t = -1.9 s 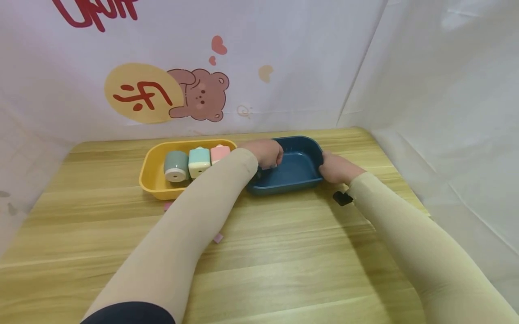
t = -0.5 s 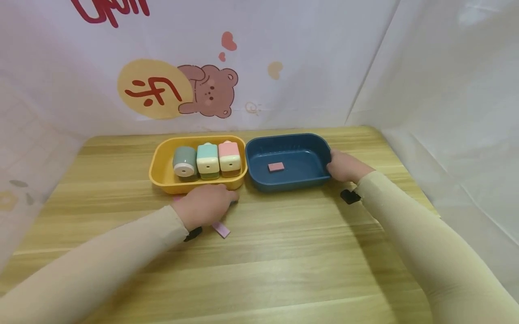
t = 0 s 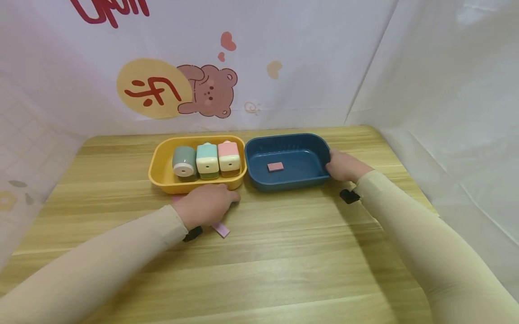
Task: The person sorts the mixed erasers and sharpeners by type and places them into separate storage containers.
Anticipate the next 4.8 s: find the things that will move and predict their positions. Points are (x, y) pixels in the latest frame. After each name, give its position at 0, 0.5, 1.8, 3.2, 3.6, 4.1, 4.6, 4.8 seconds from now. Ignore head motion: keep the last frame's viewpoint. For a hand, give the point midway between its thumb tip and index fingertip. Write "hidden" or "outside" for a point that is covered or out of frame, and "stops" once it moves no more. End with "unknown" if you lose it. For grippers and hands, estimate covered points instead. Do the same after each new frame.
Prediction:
blue eraser: (233, 205) (233, 206) (239, 202) (243, 198) stops
left hand: (229, 207) (230, 209) (240, 206) (244, 200) stops

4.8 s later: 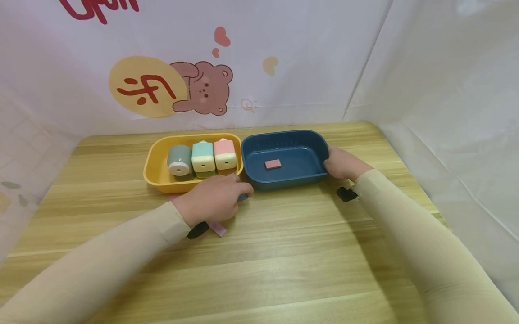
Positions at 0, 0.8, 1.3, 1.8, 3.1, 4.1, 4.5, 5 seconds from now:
blue eraser: (242, 197) (249, 193) (256, 181) (269, 153) (281, 142) hidden hidden hidden
left hand: (244, 199) (252, 196) (258, 185) (274, 159) (283, 145) (266, 165) (269, 159) (275, 166)

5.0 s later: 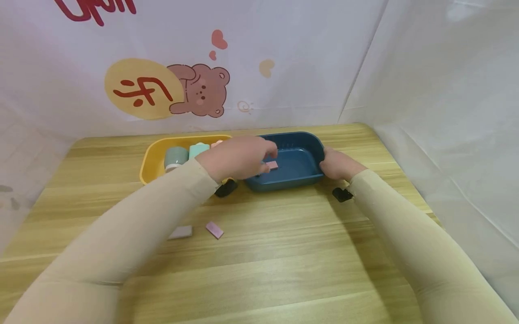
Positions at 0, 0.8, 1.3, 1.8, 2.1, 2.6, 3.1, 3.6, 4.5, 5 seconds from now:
light purple eraser: (214, 230) (214, 230) (220, 234) (222, 232) (225, 230) (227, 228) (229, 225) (230, 223) (233, 223) (235, 220)
left hand: (273, 168) (219, 231) (220, 233) (222, 232) (225, 230) (225, 229) (227, 227) (228, 226) (232, 226) (235, 224)

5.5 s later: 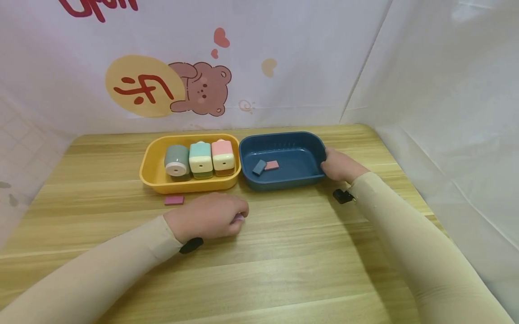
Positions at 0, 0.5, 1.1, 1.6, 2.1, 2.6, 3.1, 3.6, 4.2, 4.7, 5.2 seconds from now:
light purple eraser: (239, 219) (241, 218) (243, 219) (243, 221) (248, 217) (257, 211) (261, 207) (262, 206) (263, 204) (267, 193) hidden
left hand: (240, 222) (241, 223) (242, 224) (243, 225) (247, 221) (255, 217) (260, 211) (261, 210) (261, 208) (264, 198) (279, 182)

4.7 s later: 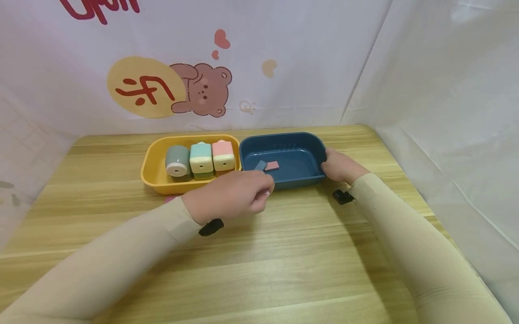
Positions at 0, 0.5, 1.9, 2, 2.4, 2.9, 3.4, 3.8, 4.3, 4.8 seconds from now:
light purple eraser: (267, 193) hidden (288, 156) (286, 158) (283, 161) (283, 164) (281, 166) hidden hidden hidden
left hand: (263, 198) (278, 182) (292, 157) (290, 159) (287, 162) (286, 164) (284, 166) (284, 169) stops

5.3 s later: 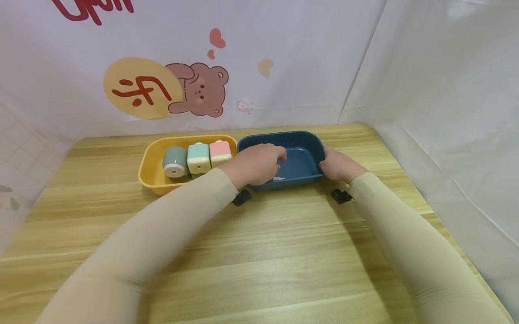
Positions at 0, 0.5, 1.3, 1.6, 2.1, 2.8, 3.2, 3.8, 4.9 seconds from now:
white eraser: hidden (172, 233) (182, 227) (183, 226) (188, 224) (202, 218) (205, 213) (211, 201) (252, 157)
left hand: (282, 166) (230, 190) (185, 230) (187, 228) (190, 228) (208, 225) (211, 219) (220, 203) (262, 160)

